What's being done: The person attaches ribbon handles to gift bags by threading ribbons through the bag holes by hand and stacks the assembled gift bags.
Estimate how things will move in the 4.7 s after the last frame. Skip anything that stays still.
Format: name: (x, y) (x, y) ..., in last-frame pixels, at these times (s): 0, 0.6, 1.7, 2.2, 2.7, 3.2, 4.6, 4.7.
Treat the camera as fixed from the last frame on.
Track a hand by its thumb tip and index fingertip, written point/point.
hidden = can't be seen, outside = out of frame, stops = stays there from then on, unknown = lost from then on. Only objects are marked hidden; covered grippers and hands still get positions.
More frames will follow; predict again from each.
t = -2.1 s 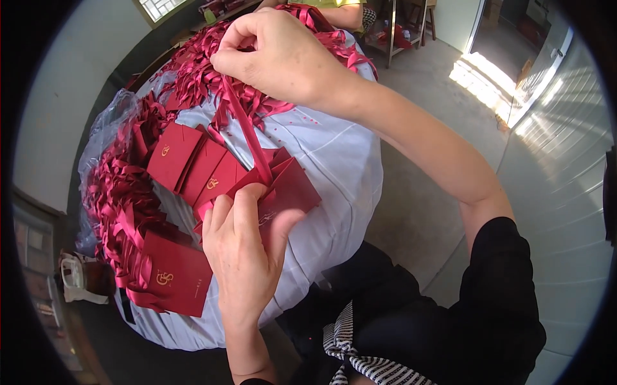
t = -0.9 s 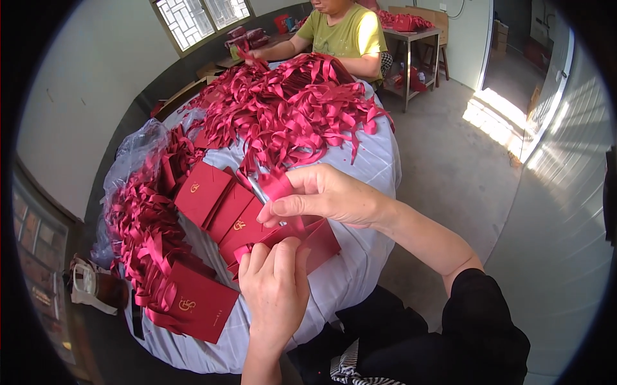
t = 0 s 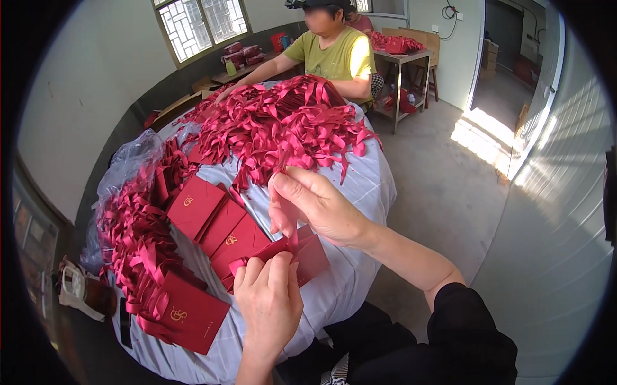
red gift bag with ribbon handles: (294, 262) (297, 261) (287, 284) (293, 282) (290, 287) (285, 305) (294, 315) (293, 316)
left hand: (292, 266)/(289, 259) (283, 270)/(286, 256) (245, 265)/(250, 275) (240, 275)/(253, 263) (241, 288)/(250, 270) (231, 297)/(233, 305) (217, 261)/(237, 264) (211, 265)/(231, 266)
right hand: (278, 178)/(272, 201) (275, 178)/(267, 199) (283, 217)/(280, 231) (286, 214)/(283, 230) (286, 218)/(282, 228) (284, 241)/(281, 240) (279, 261)/(277, 255) (279, 261)/(279, 256)

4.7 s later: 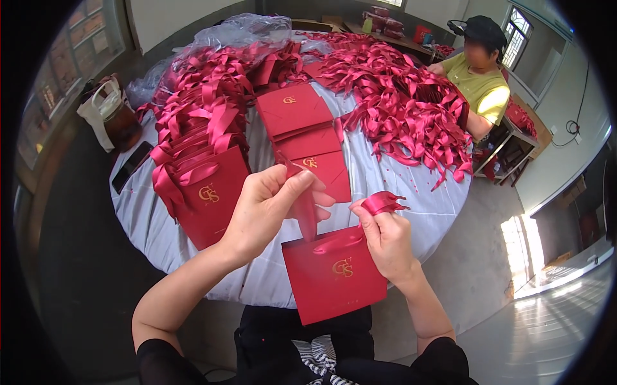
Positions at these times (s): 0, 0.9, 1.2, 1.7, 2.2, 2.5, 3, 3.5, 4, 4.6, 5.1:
red gift bag with ribbon handles: (335, 273) (167, 222) (180, 219) (160, 214) (186, 206) (172, 178) (200, 180) (228, 186) (269, 196) (358, 245) (358, 245)
left hand: (304, 170)/(318, 186) (183, 199)/(177, 180) (193, 194)/(183, 183) (182, 200)/(162, 190) (209, 210)/(183, 185) (195, 176)/(174, 157) (186, 204)/(172, 182) (179, 202)/(164, 183) (183, 206)/(142, 179) (240, 255)/(224, 241) (203, 322)/(221, 307)
right hand: (356, 214)/(358, 209) (226, 151)/(225, 153) (229, 153)/(234, 155) (215, 154)/(234, 137) (229, 194)/(252, 159) (223, 168)/(246, 139) (222, 185)/(249, 149) (222, 181)/(245, 161) (215, 182)/(250, 152) (239, 137)/(256, 134) (212, 122)/(230, 119)

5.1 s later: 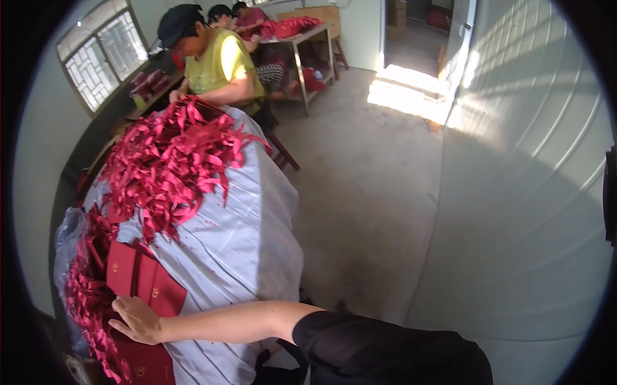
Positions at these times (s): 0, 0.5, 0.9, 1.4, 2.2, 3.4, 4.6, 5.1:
red gift bag with gold logo: (121, 269) (121, 269) (121, 269) (121, 269) (121, 269) (134, 255) (138, 244) (161, 305)
left hand: outside outside/(213, 384) (214, 374)/(219, 363) (250, 343)/(255, 327) (275, 297)/(270, 278) (152, 263)/(136, 277) (156, 259)/(146, 265) (191, 323)/(175, 322)
right hand: (114, 321)/(118, 309) (130, 297)/(133, 286) (137, 291)/(139, 281) (136, 297)/(136, 288) (134, 294)/(134, 285) (161, 232)/(156, 221) (163, 228)/(164, 204) (164, 263)/(152, 253)

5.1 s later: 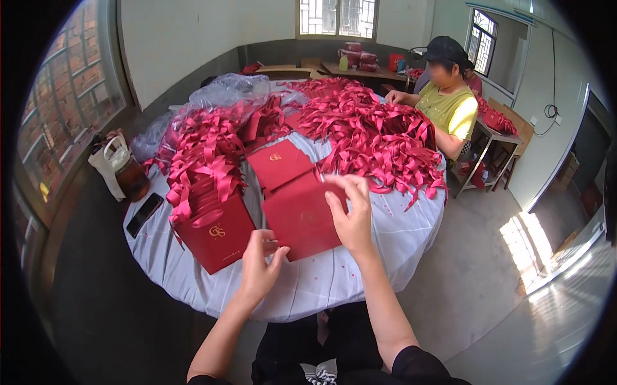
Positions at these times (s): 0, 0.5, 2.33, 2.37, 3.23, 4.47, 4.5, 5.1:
red gift bag with gold logo: (305, 218) (314, 229) (310, 226) (311, 227) (307, 226) stops
pink-red satin ribbon: hidden hidden hidden hidden hidden (378, 220) (378, 221) (357, 243)
left hand: (285, 247)/(272, 234) (289, 238)/(298, 223) (274, 219)/(274, 215) (274, 218)/(274, 214) (270, 217)/(269, 212) (270, 222)/(268, 218) (271, 222)/(269, 218) (267, 219)/(266, 212)
right hand: (331, 194)/(331, 179) (345, 225)/(340, 209) (366, 220)/(370, 219) (365, 221)/(369, 220) (367, 220)/(371, 219) (343, 268)/(347, 266) (341, 271)/(345, 269) (309, 295)/(312, 293)

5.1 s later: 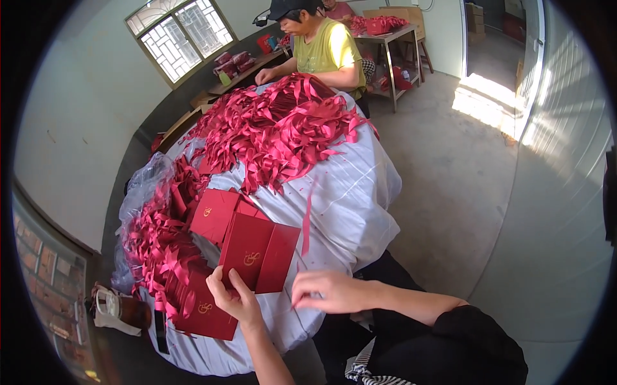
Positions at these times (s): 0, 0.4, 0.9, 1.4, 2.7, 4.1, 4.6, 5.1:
red gift bag with gold logo: (257, 255) (268, 245) (296, 256) (304, 257) (291, 239) (285, 263) (290, 257) (287, 257)
pink-red satin ribbon: (307, 236) (317, 235) (304, 249) (313, 254) (315, 262) (331, 280) (324, 280) (309, 277)
left hand: (228, 270)/(223, 265) (241, 262)/(235, 254) (262, 259)/(265, 249) (268, 261)/(273, 249) (293, 274)/(280, 249) (274, 273)/(259, 265) (268, 274)/(255, 266) (275, 274)/(267, 260)
right hand: (301, 306)/(303, 302) (291, 301)/(289, 296) (290, 251)/(286, 245) (295, 255)/(295, 252) (295, 262)/(301, 260) (273, 262)/(277, 254) (269, 262)/(272, 251) (249, 240)/(252, 242)

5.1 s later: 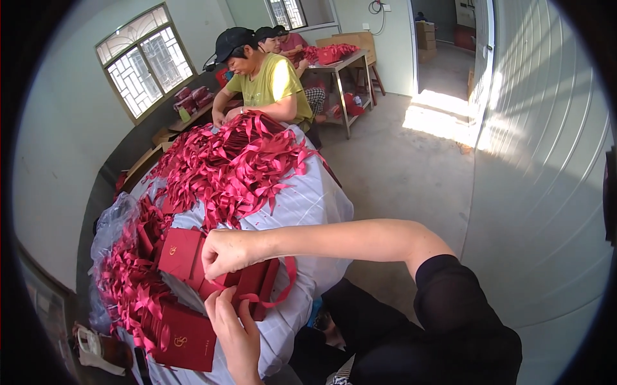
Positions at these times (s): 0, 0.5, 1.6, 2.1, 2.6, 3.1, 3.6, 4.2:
red gift bag with gold logo: (249, 287) (250, 289) (248, 270) (243, 272) (230, 281) stops
pink-red satin ribbon: (272, 304) (252, 288) (240, 295) (244, 295) (264, 285) (258, 271) (255, 301) (258, 299)
left hand: (240, 303)/(230, 292) (237, 299)/(231, 291) (228, 298)/(225, 293) (221, 298)/(217, 292) (216, 301)/(211, 296) (215, 294)/(212, 279) (219, 269)/(215, 260) (223, 271)/(219, 260)
right hand: (213, 274)/(216, 276) (175, 259)/(181, 259) (245, 297)/(246, 286) (248, 304)/(247, 296) (313, 269)/(310, 263) (303, 237)/(297, 231) (242, 269)/(244, 275) (242, 265)/(250, 268)

